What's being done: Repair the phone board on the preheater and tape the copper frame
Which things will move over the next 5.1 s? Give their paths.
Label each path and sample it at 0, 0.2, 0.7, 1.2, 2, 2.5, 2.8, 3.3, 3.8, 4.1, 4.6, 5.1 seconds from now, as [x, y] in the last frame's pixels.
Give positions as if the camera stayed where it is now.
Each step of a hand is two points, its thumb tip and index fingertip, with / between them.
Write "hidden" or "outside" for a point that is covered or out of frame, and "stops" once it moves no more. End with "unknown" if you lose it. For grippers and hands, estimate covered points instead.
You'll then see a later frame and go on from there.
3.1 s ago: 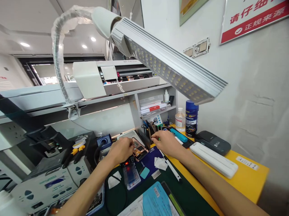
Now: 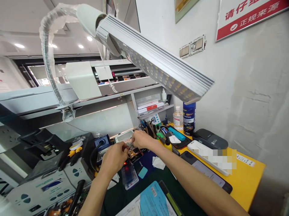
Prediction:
right hand: [136, 144]/[133, 144] [137, 144]/[133, 143] [138, 142]/[135, 142] [136, 142]/[135, 141] [138, 140]/[137, 138] [138, 140]/[136, 138] [136, 141]/[135, 140] [133, 140]/[134, 140] [137, 143]/[133, 143] [137, 142]/[133, 141] [138, 144]/[135, 142] [137, 145]/[135, 144]

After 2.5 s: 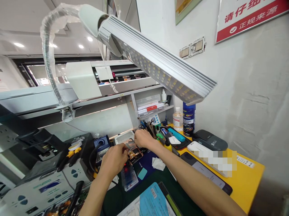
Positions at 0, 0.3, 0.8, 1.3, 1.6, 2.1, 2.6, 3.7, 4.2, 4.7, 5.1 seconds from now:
right hand: [138, 140]/[136, 139] [136, 142]/[135, 141] [133, 140]/[134, 141] [136, 144]/[132, 144] [137, 143]/[133, 142] [137, 144]/[135, 142] [137, 145]/[134, 144] [137, 147]/[135, 146] [136, 145]/[133, 145] [137, 145]/[134, 142] [136, 144]/[134, 141]

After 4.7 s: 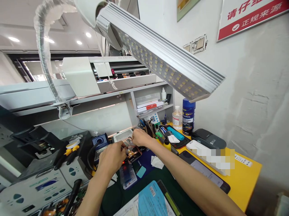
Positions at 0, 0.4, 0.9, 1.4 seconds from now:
right hand: [136, 143]/[133, 141] [135, 143]/[133, 140] [135, 143]/[134, 139] [137, 137]/[136, 135]

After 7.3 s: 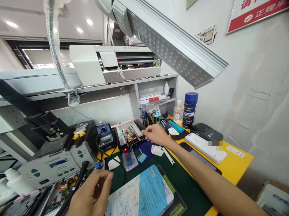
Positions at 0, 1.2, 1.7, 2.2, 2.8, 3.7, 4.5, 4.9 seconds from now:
light blue square pad: [142, 158] [142, 158] [143, 152] [142, 151] [132, 161] [139, 136] [136, 134] [135, 135]
right hand: [143, 131]/[146, 138] [142, 146]/[144, 150] [144, 159]/[149, 153] [144, 151]/[143, 148] [134, 158]/[131, 155] [140, 137]/[141, 139] [137, 134]/[137, 134] [138, 133]/[138, 132]

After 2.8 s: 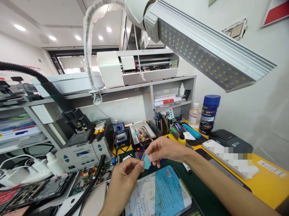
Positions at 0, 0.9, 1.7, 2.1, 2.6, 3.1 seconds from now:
light blue square pad: [147, 162] [153, 137] [149, 135] [148, 136] [148, 135] [146, 137]
left hand: [144, 162]/[144, 168] [135, 166]/[138, 164] [145, 175]/[148, 174] stops
right hand: [149, 159]/[146, 156] [155, 139]/[155, 141] [151, 135]/[151, 135] [151, 134]/[151, 133] [150, 135]/[148, 136] [148, 137]/[147, 139]

